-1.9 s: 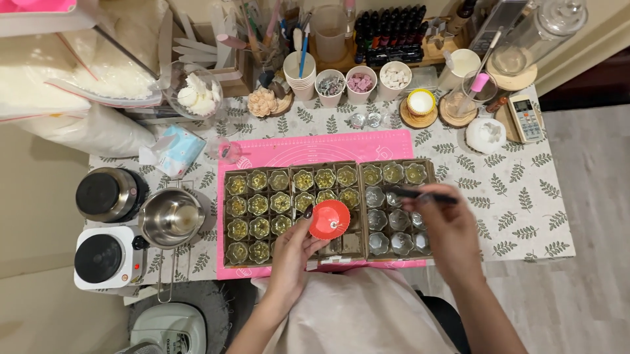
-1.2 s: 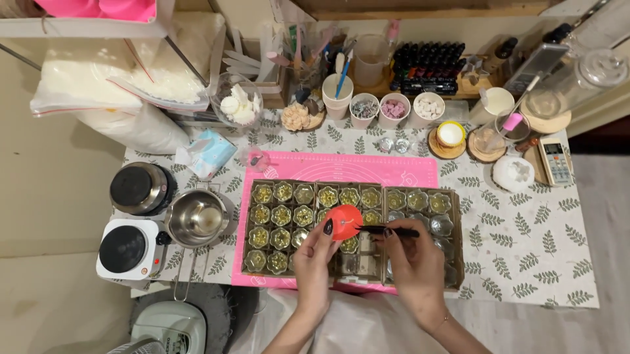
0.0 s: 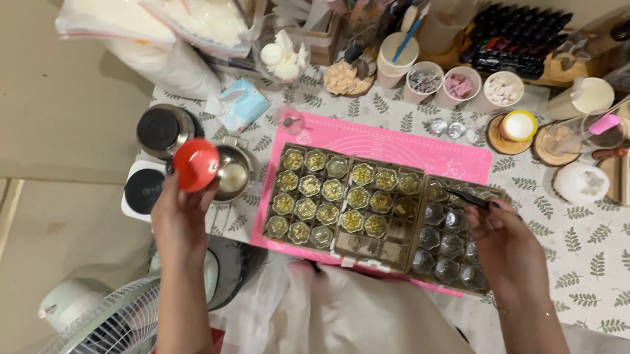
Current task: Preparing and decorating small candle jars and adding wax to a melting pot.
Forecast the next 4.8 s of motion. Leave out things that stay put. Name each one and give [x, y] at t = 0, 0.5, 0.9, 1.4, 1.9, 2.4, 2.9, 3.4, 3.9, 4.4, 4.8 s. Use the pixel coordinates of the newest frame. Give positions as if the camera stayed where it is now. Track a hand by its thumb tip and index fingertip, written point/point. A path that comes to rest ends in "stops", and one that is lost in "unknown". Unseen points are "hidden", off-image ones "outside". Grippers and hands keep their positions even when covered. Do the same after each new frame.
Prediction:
small red silicone cup: [196, 164] [160, 209] [158, 203] [217, 197] [273, 187] [327, 142] [354, 138] [347, 137] [347, 131] stops
black tweezers: [471, 199] [392, 234] [389, 252] [371, 227] [393, 191] [420, 164] [449, 179] [410, 145] [395, 140] stops
steel melting pot with wire handle: [226, 173] [226, 173] [226, 173] [226, 173] [226, 173] [226, 173] [226, 173] [226, 173] [226, 173] [215, 190] [165, 185]
small candle wick with metal tab: [212, 166] [177, 210] [176, 206] [234, 201] [285, 192] [335, 149] [343, 144] [350, 140] [356, 136] stops
left hand: [178, 175]/[192, 163] [128, 225]/[149, 212] [118, 219]/[143, 205] [182, 209]/[206, 201] [241, 199]/[258, 196] [300, 145]/[313, 146] [339, 135]/[339, 134] [339, 134]/[334, 127] [220, 216]/[205, 198] [220, 235]/[201, 227] [162, 240]/[155, 239]
right hand: [497, 205]/[496, 211] [414, 245]/[410, 241] [411, 269]/[408, 261] [394, 242]/[392, 236] [408, 215]/[403, 194] [443, 186]/[427, 168] [469, 192]/[461, 178] [419, 147]/[418, 143] [415, 132]/[419, 121] [303, 142]/[292, 145] [275, 158]/[274, 155]

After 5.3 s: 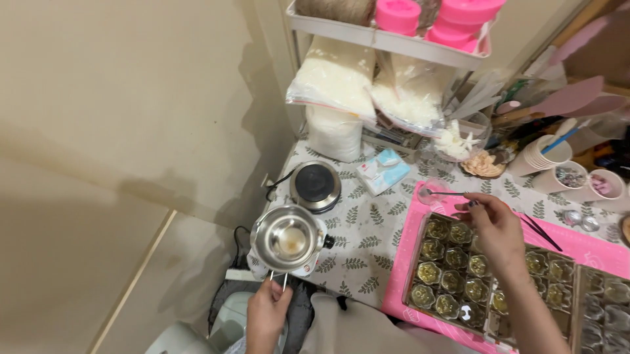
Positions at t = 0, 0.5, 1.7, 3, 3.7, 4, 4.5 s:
steel melting pot with wire handle: [287, 238] [282, 240] [406, 193] [411, 191] [411, 190] [412, 191] [411, 185]
small handful of white wax pieces: hidden hidden [449, 145] [417, 185] stops
left hand: [287, 289]/[279, 295] [283, 290]/[274, 292] [394, 240]/[384, 245] [396, 237]/[385, 237] [397, 236]/[387, 238] [399, 236]/[388, 239] [402, 232]/[392, 237]
right hand: [475, 207]/[467, 196] [466, 126]/[462, 119] [450, 146]/[447, 137] [441, 155]/[437, 142] [432, 143]/[429, 154] [447, 139]/[444, 148] [453, 147]/[442, 143]

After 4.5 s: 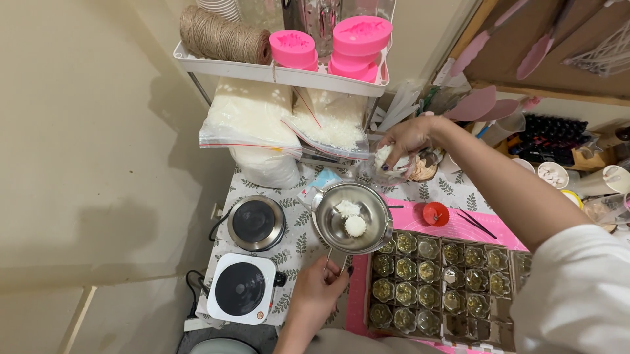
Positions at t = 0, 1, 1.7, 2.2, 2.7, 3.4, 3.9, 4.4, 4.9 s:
steel melting pot with wire handle: [351, 217] [355, 217] [353, 219] [344, 227] [343, 228] [315, 248] [213, 300] [233, 300] [234, 295]
large handful of white wax pieces: [391, 157] [392, 152] [358, 206] [229, 290] stops
left hand: [347, 274]/[339, 280] [352, 273]/[344, 279] [349, 274]/[341, 277] [339, 287]/[332, 289] [339, 288]/[333, 291] [315, 315]/[309, 318] outside outside outside
right hand: [387, 169]/[377, 164] [398, 170]/[382, 159] [367, 222]/[352, 213] [392, 169]/[387, 163] [383, 177]/[385, 177] [325, 256]/[320, 220] [304, 302]/[304, 292] [289, 301]/[288, 284] [304, 272]/[303, 255]

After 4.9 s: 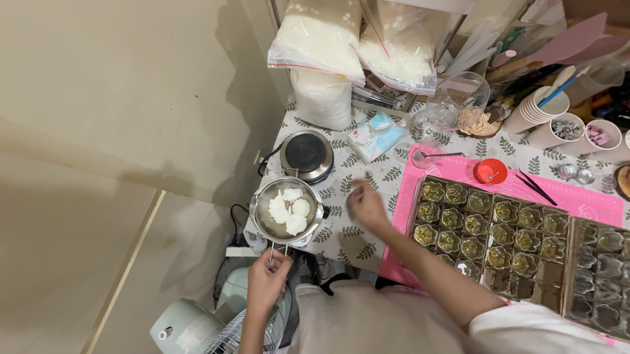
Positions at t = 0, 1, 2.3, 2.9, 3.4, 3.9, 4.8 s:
white tissue: hidden [364, 115] [483, 272] [597, 233] [572, 214] [593, 243] [534, 262]
left hand: [288, 260]/[285, 263] [253, 242]/[235, 222] [441, 233]/[463, 222] [628, 258]/[582, 211] [577, 196]/[559, 174] [588, 256]/[598, 223] [556, 266]/[558, 245]
right hand: [352, 198]/[352, 186] [387, 107]/[384, 98] [490, 254]/[471, 242] [611, 260]/[615, 243] [589, 300]/[556, 260] [603, 249]/[569, 236] [546, 258]/[528, 260]

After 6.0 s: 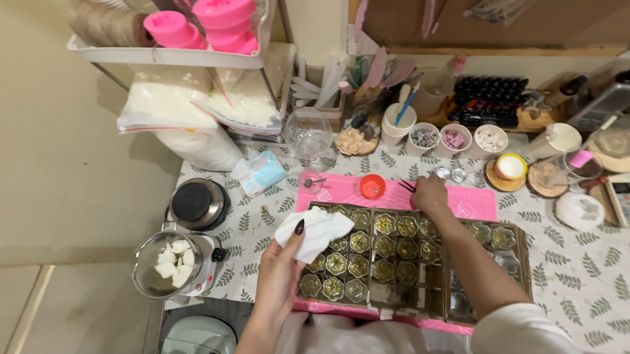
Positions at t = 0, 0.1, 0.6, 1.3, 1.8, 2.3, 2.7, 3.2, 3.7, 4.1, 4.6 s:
black tweezers: [411, 188] [412, 185] [309, 231] [279, 245] [284, 243] [303, 242] [291, 256] [314, 255] [317, 270] [351, 269] [453, 211]
white tissue: [315, 231] [309, 230] [308, 214] [273, 237] [273, 236] [285, 235] [283, 237] [282, 236] [299, 230] [312, 231] [283, 213]
left hand: [300, 234]/[306, 225] [294, 233]/[301, 223] [284, 234]/[296, 216] [260, 235]/[264, 235] [263, 237]/[261, 241] [266, 241]/[276, 235] [279, 241]/[283, 236] [253, 239]/[272, 237] [297, 248]/[306, 242] [319, 242]/[323, 240] [292, 224]/[291, 224]
right hand: [416, 198]/[421, 185] [415, 196]/[421, 187] [332, 239]/[327, 231] [298, 250]/[298, 255] [307, 246]/[309, 238] [323, 239]/[321, 253] [311, 251]/[309, 265] [328, 245]/[319, 256] [329, 257]/[321, 268] [354, 263]/[351, 273] [450, 211]/[448, 217]

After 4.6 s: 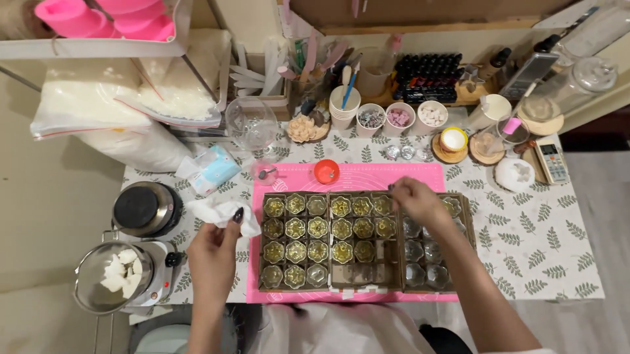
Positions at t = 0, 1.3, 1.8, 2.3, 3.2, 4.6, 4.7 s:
small red silicone cup: [326, 171] [326, 171] [326, 171] [326, 171] [336, 166] [343, 164] [343, 164]
black tweezers: [392, 191] [364, 145] [356, 140] [375, 151] [385, 160] [483, 227] [472, 229]
white tissue: [224, 214] [296, 255] [302, 265] hidden hidden hidden hidden
small candle wick with metal tab: [330, 175] [330, 175] [330, 175] [330, 175] [330, 175] [439, 225] [430, 226]
left hand: [234, 224]/[234, 224] [286, 249]/[298, 229] [297, 233]/[309, 248] [324, 182]/[324, 168] [345, 180]/[324, 158] [321, 188]/[317, 178] [329, 191]/[325, 179]
right hand: [394, 191]/[393, 196] [314, 260]/[302, 250] [366, 153]/[368, 139] [377, 156]/[382, 154] [379, 166]/[378, 163] [479, 230]/[479, 226] [463, 231]/[465, 228]

